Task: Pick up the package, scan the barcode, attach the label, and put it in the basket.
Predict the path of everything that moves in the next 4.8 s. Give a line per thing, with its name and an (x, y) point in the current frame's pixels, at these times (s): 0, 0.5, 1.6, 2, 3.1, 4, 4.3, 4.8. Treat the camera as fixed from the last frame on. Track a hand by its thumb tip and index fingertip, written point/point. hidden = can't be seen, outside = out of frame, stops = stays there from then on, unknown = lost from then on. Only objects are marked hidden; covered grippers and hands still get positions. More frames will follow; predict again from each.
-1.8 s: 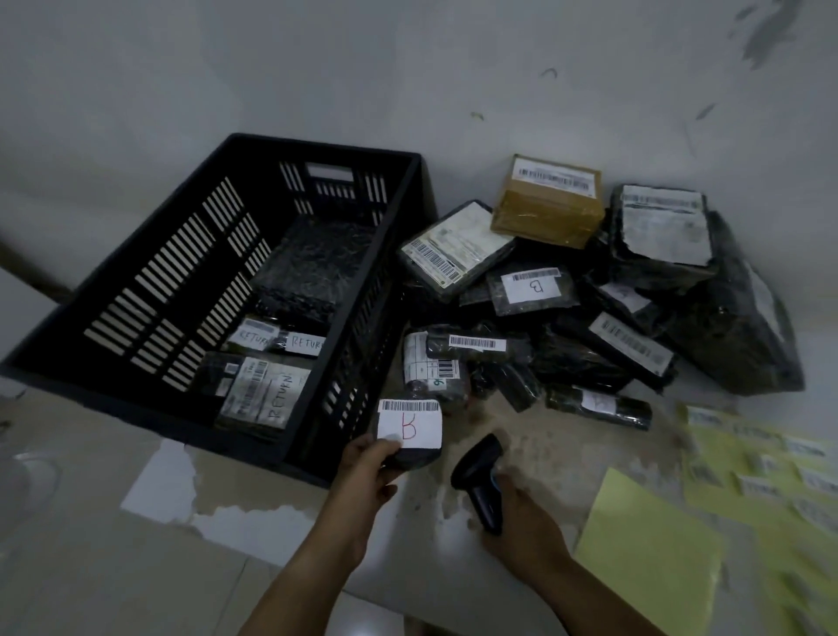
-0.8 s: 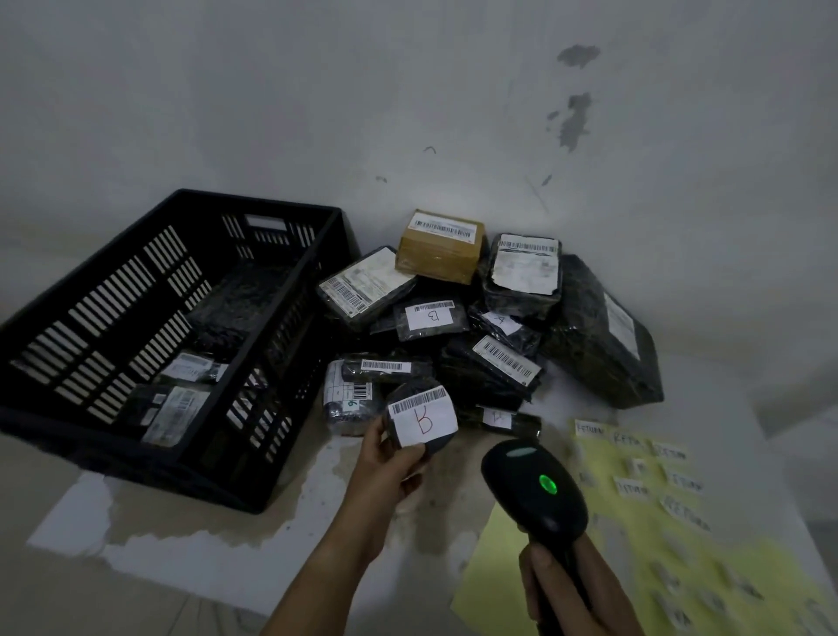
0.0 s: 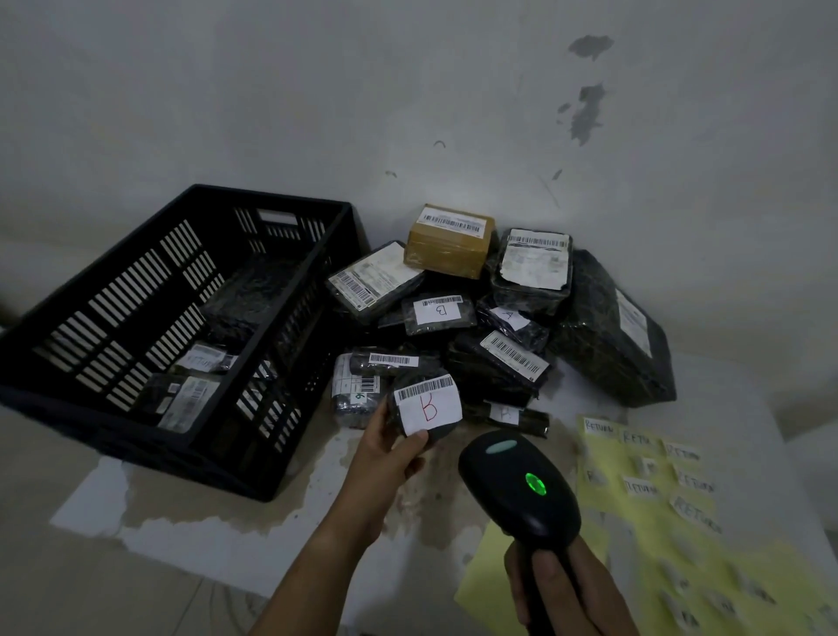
small round black package: (427, 404) (428, 401) (406, 429) (435, 461) (524, 473) (549, 457) (517, 429) (501, 426)
black barcode scanner: (524, 505) (512, 505) (440, 468) (436, 519) (429, 481) stops
white RETURN label: (596, 477) (596, 477) (596, 477) (596, 477) (599, 475) (600, 459) (543, 436) (510, 430)
left hand: (425, 433)/(404, 389) (423, 432)/(410, 391) (398, 455)/(392, 415) (424, 485)/(422, 448) (519, 497)/(512, 462) (534, 460)/(514, 423) (501, 432)/(497, 391) (506, 432)/(485, 388)
right hand: (538, 558)/(509, 499) (539, 583)/(502, 501) (425, 517)/(443, 467) (436, 526)/(444, 490) (606, 483)/(606, 479) (603, 464)/(597, 471) (553, 443)/(550, 452) (511, 435)/(514, 451)

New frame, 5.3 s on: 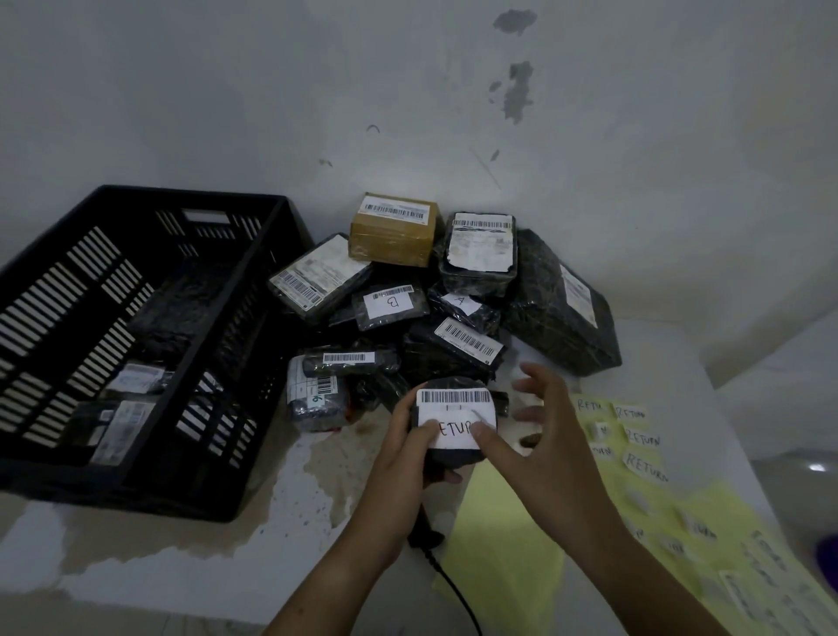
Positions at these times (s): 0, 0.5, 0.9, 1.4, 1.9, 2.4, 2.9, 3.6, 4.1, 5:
small round black package: (454, 422) (481, 420) (483, 413) (401, 386) (211, 342) (161, 358) (194, 377) (165, 369) (170, 369) (179, 368)
white RETURN label: (454, 428) (485, 427) (492, 420) (392, 387) (181, 333) (145, 356) (184, 378) (157, 372) (166, 371) (182, 370)
left hand: (433, 417)/(440, 387) (455, 397)/(464, 374) (458, 401)/(475, 374) (352, 372)/(364, 341) outside outside outside outside (158, 371)/(170, 331) (248, 327)/(248, 294)
right hand: (473, 424)/(511, 368) (517, 399)/(487, 385) (515, 395)/(490, 378) (382, 428)/(407, 344) (164, 380)/(204, 312) (149, 383)/(146, 328) (207, 372)/(176, 353) (152, 376)/(142, 338) (208, 407)/(205, 353) (306, 326)/(328, 325)

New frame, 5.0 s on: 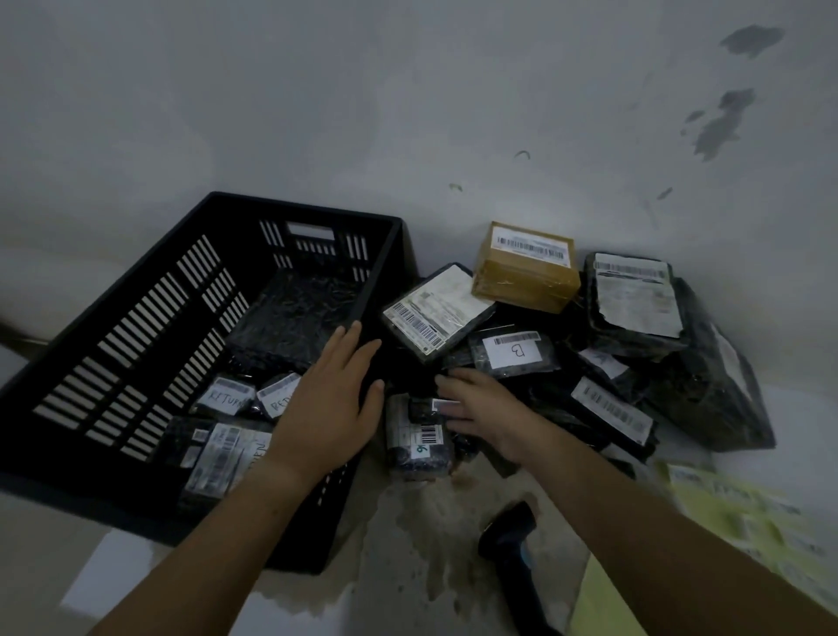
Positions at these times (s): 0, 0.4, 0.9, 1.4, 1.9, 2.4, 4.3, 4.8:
flat black package with large shipping label: (439, 311) (437, 306) (450, 332) (483, 366) (528, 543) (468, 524) (492, 466) (487, 462)
left hand: (380, 378)/(375, 335) (375, 370)/(376, 331) (354, 352)/(356, 321) (370, 364)/(369, 331) (451, 445)/(445, 394) (432, 542)/(434, 525) (490, 532)/(485, 484) (487, 524)/(477, 466)
right hand: (432, 376)/(444, 370) (420, 331)/(421, 344) (491, 353)/(461, 373) (522, 386)/(507, 397) (536, 434)/(515, 409) (550, 433)/(542, 433) unknown

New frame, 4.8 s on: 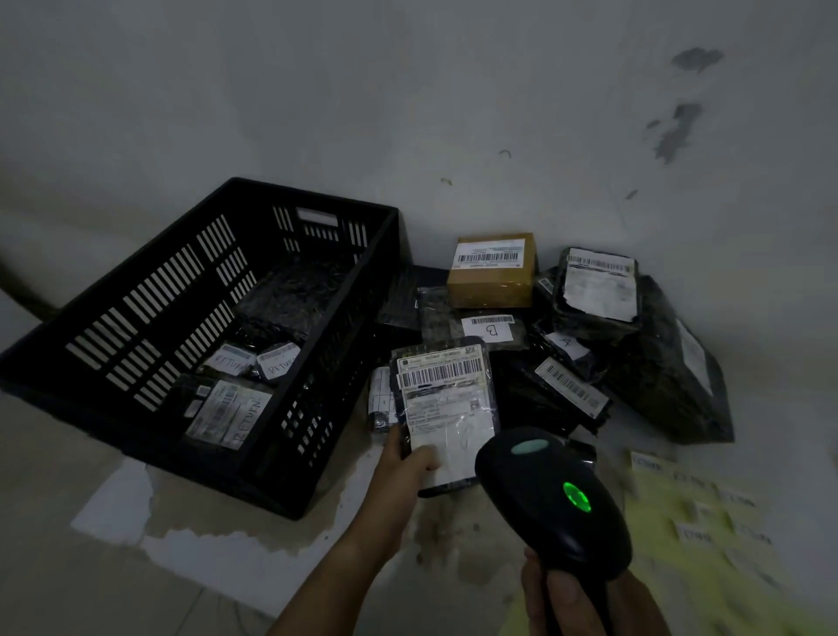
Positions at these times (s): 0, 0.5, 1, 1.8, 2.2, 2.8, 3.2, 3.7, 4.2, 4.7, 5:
black barcode scanner: hidden (547, 492) (453, 501) (434, 497) stops
flat black package with large shipping label: (446, 414) (438, 415) (388, 467) (510, 540) (587, 548) (557, 519) (551, 496) (547, 502) (538, 503) (538, 504) (549, 517)
white RETURN label: hidden hidden (633, 489) (633, 489) (633, 489) (633, 486) (661, 502) (623, 529) (584, 501) (569, 497) (569, 498)
left hand: (439, 463)/(437, 417) (431, 460)/(423, 413) (382, 511)/(373, 466) (491, 579)/(490, 534) (572, 584)/(572, 546) (541, 563)/(541, 523) (533, 537)/(533, 497) (544, 542)/(523, 489) (547, 545)/(517, 482) (540, 550)/(522, 490) (548, 566)/(531, 497)

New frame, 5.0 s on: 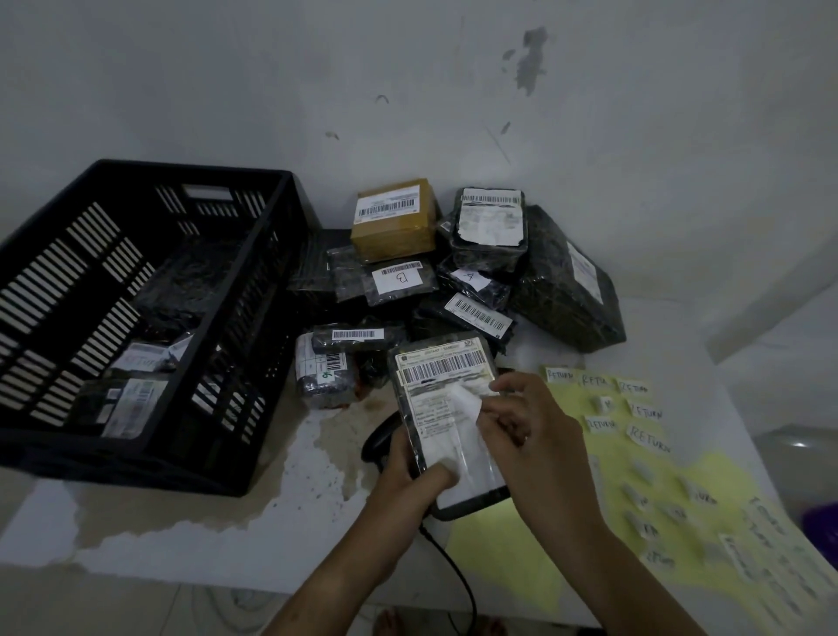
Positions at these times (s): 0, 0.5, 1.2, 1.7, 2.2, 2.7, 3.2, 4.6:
flat black package with large shipping label: (456, 422) (470, 421) (467, 418) (465, 415) (460, 410) (470, 406) (371, 374) (119, 362)
white RETURN label: (467, 400) (477, 410) (469, 410) (462, 406) (459, 403) (466, 404) (369, 368) (115, 359)
left hand: (459, 463)/(438, 409) (476, 471)/(453, 405) (473, 402)/(439, 378) (454, 391)/(437, 372) (446, 389)/(436, 376) (421, 389)/(442, 392) (281, 363)/(294, 338) outside
right hand: (481, 416)/(488, 389) (456, 425)/(496, 382) (482, 398)/(500, 357) (474, 397)/(495, 359) (476, 392)/(482, 360) (519, 375)/(499, 349) (397, 383)/(399, 331) (113, 366)/(144, 359)

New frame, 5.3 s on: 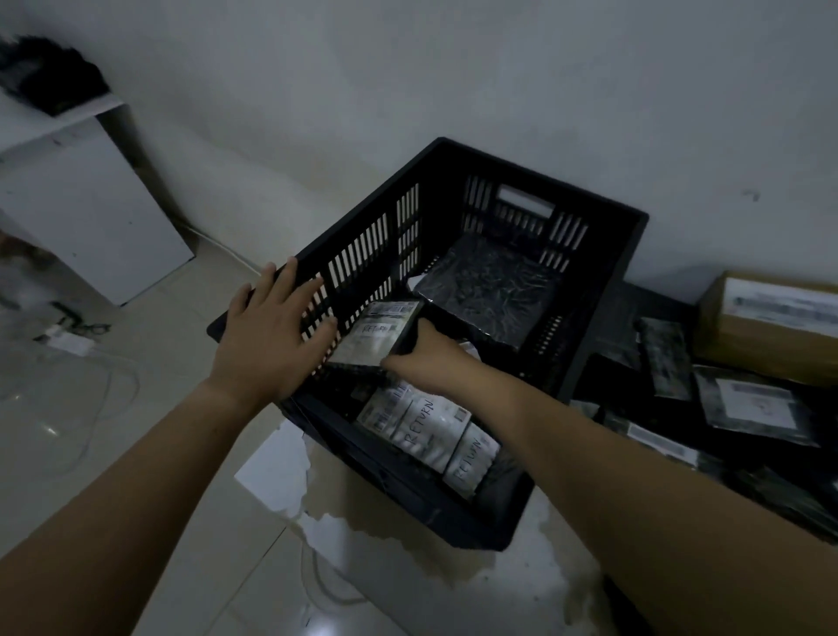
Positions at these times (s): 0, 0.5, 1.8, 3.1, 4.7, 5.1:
brown taped cardboard box: (773, 325) (773, 325) (763, 319) outside (734, 491) (727, 489)
left hand: (331, 315)/(318, 278) (586, 384)/(585, 340) (646, 366)/(639, 332) (796, 552)/(744, 497) (745, 556)/(670, 461) (706, 555)/(663, 466)
right hand: (380, 358)/(407, 323) (610, 514)/(597, 435) (796, 323)/(783, 348) outside/(836, 525) unknown

